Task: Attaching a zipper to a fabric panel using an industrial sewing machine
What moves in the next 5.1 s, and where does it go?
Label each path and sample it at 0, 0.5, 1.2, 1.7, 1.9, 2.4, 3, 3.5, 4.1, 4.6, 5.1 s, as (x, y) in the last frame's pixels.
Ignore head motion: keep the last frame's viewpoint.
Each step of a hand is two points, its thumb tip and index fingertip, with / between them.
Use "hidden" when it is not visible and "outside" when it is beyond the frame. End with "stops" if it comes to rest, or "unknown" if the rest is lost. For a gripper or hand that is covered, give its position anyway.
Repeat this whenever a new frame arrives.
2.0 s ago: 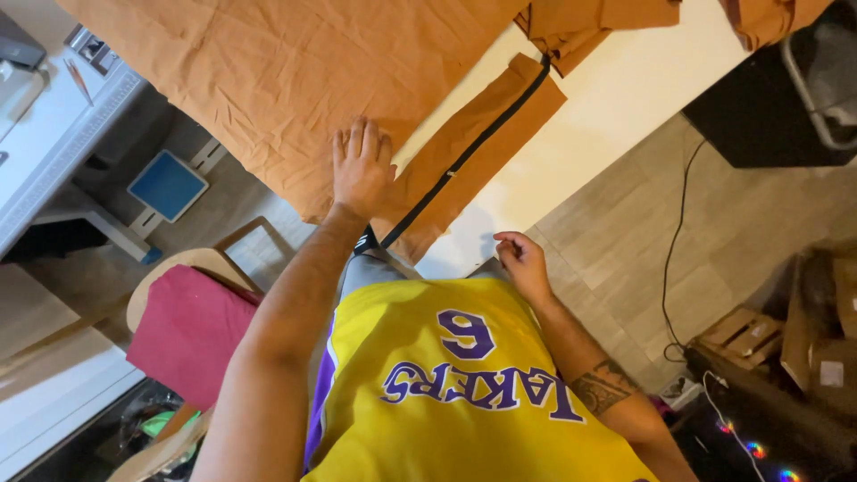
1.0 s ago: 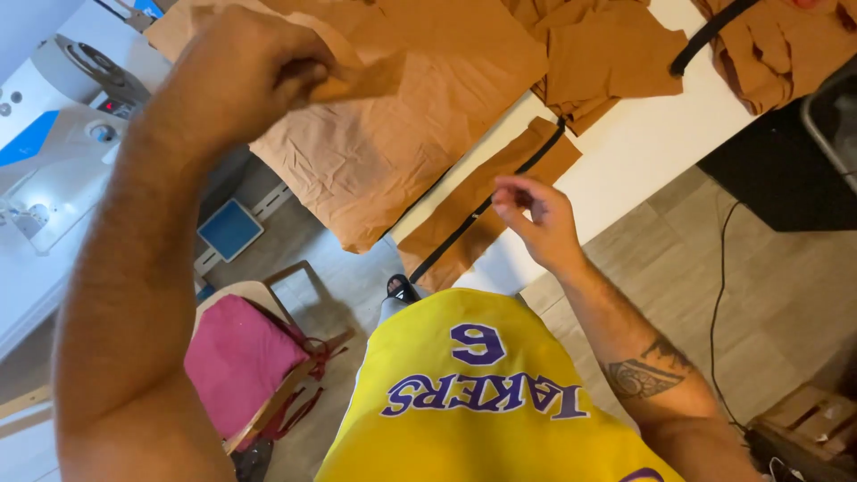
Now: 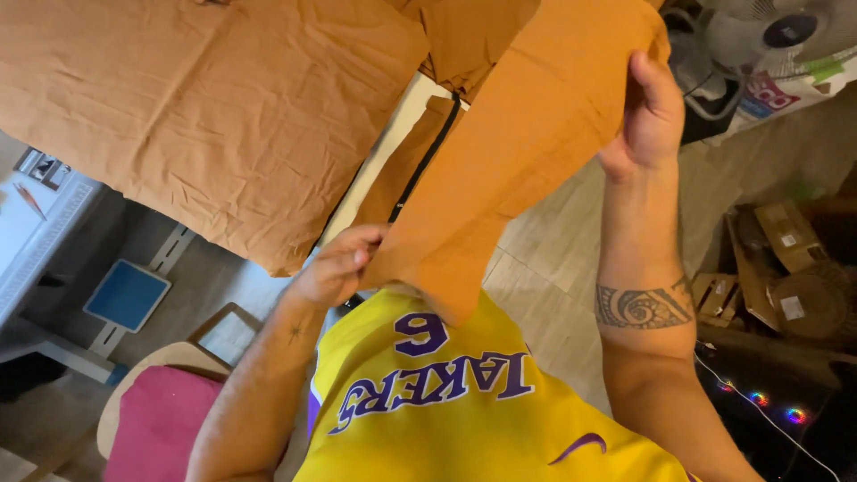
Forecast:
plain orange fabric strip: (516, 147) (505, 140) (532, 178) (414, 194) (404, 197) (398, 197) (316, 335) (252, 397) (205, 436) (85, 429) (32, 255)
orange fabric panel with black zipper: (412, 161) (412, 161) (412, 161) (412, 161) (412, 161) (379, 151) (91, 391) outside outside outside outside
left hand: (367, 255)/(408, 246) (376, 265)/(382, 260) (386, 291)/(388, 290) (351, 279)/(335, 283) (368, 287)/(352, 269) (381, 275)/(371, 259) (326, 364)/(317, 338) (263, 384)/(271, 385) (218, 408)/(218, 419) (147, 427)/(135, 424) (111, 362)/(109, 355)
right hand: (635, 59)/(616, 25) (606, 69)/(582, 53) (609, 85)/(578, 89) (474, 120)/(471, 121) (455, 136)/(462, 131) (443, 160)/(453, 158) (358, 330)/(376, 314) (287, 386)/(281, 385) (215, 425)/(218, 416) (30, 440)/(35, 432) outside

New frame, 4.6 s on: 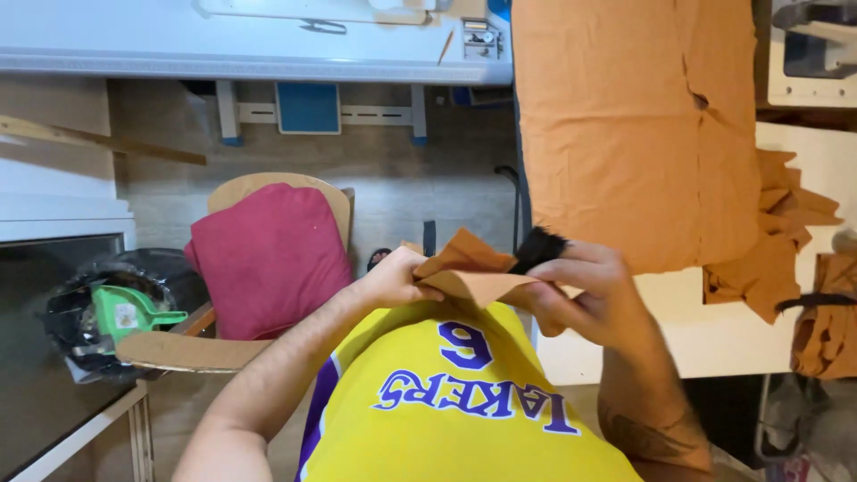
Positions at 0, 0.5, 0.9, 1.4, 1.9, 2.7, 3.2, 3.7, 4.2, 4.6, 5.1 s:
plain orange fabric strip: (479, 283) (543, 144) (459, 58) (346, 89) (168, 65) outside (39, 14) (56, 13) outside outside outside
orange fabric panel with black zipper: (479, 254) (562, 52) outside hidden hidden outside outside (179, 33) outside (171, 2) (184, 0)
left hand: (443, 298)/(434, 285) (409, 208)/(409, 201) (296, 149)/(306, 132) (235, 108)/(219, 137) (51, 77)/(41, 100) (122, 6)/outside (143, 29)/outside (161, 38)/outside (169, 36)/outside (175, 48)/(168, 3) (170, 38)/outside
right hand: (534, 289)/(533, 284) (651, 108)/(655, 114) outside (479, 13)/(479, 18) (287, 8)/(287, 14) (206, 8)/(215, 2) (254, 54)/(253, 29) (243, 45)/(235, 32) (244, 22)/outside (242, 16)/outside outside

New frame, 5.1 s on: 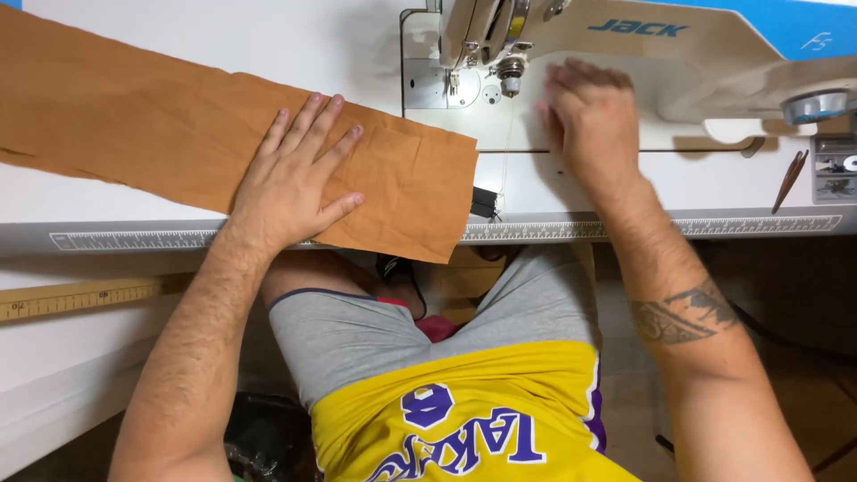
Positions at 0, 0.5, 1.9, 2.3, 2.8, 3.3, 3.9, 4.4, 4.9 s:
plain orange fabric strip: (228, 141) (249, 142) (256, 156) (256, 151) (262, 142) (272, 145) (275, 145) (266, 144) (266, 136)
orange fabric panel with black zipper: (483, 202) (477, 175) (479, 169) (474, 167) (474, 166) (469, 170) (469, 172) (473, 165) (472, 141)
left hand: (360, 199)/(359, 128) (363, 188)/(349, 111) (253, 98)/(237, 91) (236, 91)/(223, 82) (387, 166)/(384, 122) (449, 126)/(437, 118) (461, 127)/(450, 117) (460, 113)/(448, 106) (452, 91)/(440, 88)
right hand: (540, 101)/(543, 81) (481, 178)/(483, 171) (488, 169)/(487, 163) (488, 169)/(488, 162) (487, 167)/(486, 160) (477, 176)/(473, 165) (478, 175)/(470, 165) (472, 168)/(471, 137) (469, 143)/(464, 110)

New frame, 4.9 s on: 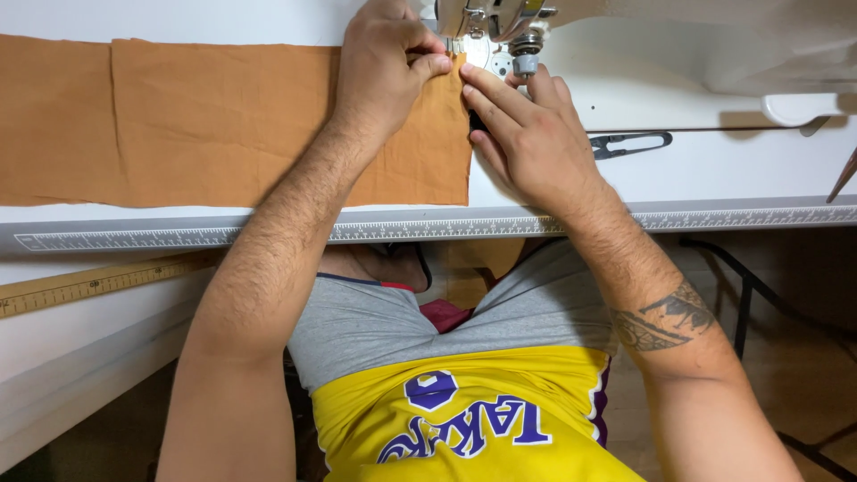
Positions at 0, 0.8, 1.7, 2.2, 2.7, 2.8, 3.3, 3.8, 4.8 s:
plain orange fabric strip: (234, 125) (234, 121) (227, 113) (231, 106) (226, 113) (218, 110) (216, 111) (223, 116) (202, 117)
left hand: (453, 60)/(439, 57) (439, 97)/(441, 56) (435, 131)/(448, 100) (432, 128)/(443, 100) (435, 132)/(446, 98) (435, 118)/(441, 84) (410, 48)/(402, 43) (387, 46)/(386, 59) (447, 141)/(440, 76)
right hand: (471, 128)/(466, 88) (486, 121)/(486, 117) (540, 218)/(537, 185) unknown

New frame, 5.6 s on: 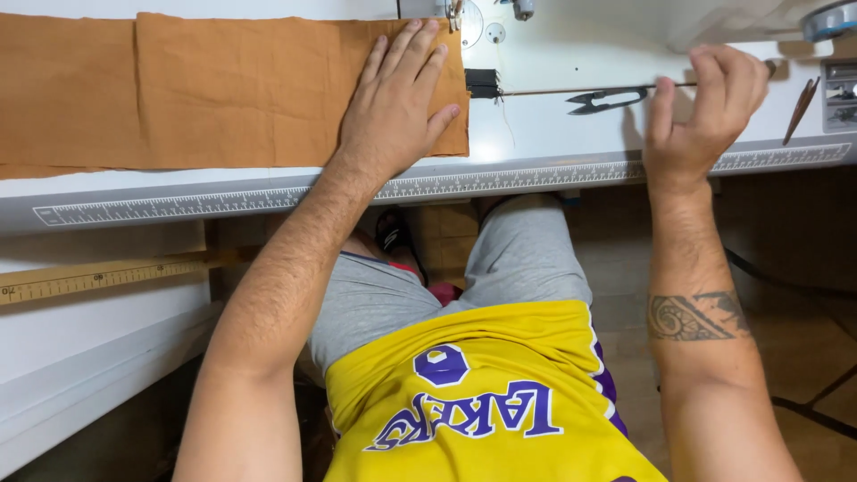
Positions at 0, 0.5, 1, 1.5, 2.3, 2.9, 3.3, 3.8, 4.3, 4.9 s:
plain orange fabric strip: (234, 94) (247, 91) (242, 94) (256, 90) (255, 92) (255, 87) (254, 91) (253, 86) (251, 82) (244, 82)
left hand: (454, 107)/(442, 46) (452, 108)/(450, 54) (453, 115)/(451, 55) (454, 119)/(451, 58) (455, 123)/(452, 65) (456, 111)/(451, 52) (456, 118)/(453, 61) (456, 110)/(440, 38) (453, 119)/(439, 38) (417, 85)/(416, 95)
right hand: (672, 75)/(689, 54) (708, 71)/(732, 48) (705, 74)/(731, 49) (717, 83)/(737, 51) (711, 87)/(738, 53) (707, 80)/(693, 86) (705, 82)/(698, 86) (709, 87)/(750, 47) (466, 163)/(474, 131) (486, 148)/(485, 140)

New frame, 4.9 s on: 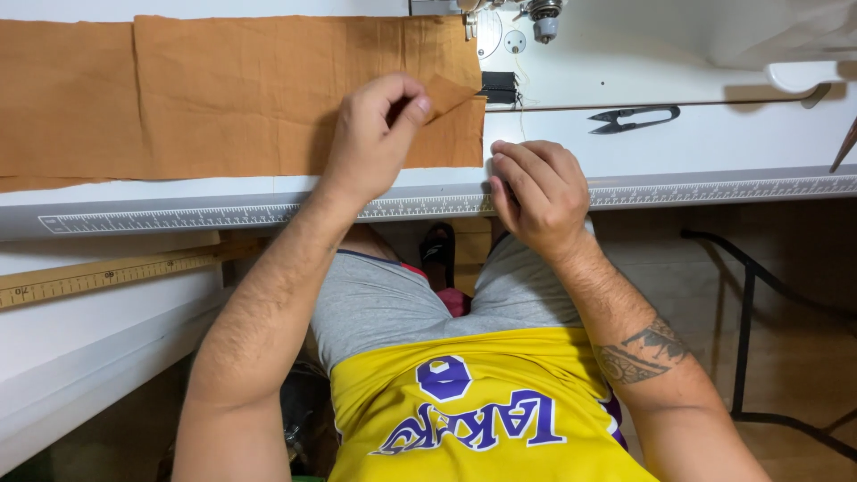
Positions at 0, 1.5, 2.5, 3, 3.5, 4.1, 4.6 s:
plain orange fabric strip: (241, 96) (242, 98) (255, 58) (261, 46) stops
orange fabric panel with black zipper: (497, 87) (499, 89) (495, 40) (499, 24) (498, 24) (498, 37) (497, 34)
left hand: (425, 99)/(424, 108) (461, 137)/(445, 46) (458, 92)/(439, 0) (458, 67)/outside (458, 69)/outside (459, 86)/outside (459, 77)/outside
right hand: (496, 170)/(495, 161) (471, 197)/(470, 161) (464, 163)/(469, 112) (773, 114)/(798, 78) (745, 105)/(745, 110) (751, 113)/(813, 68) (741, 113)/(763, 88)

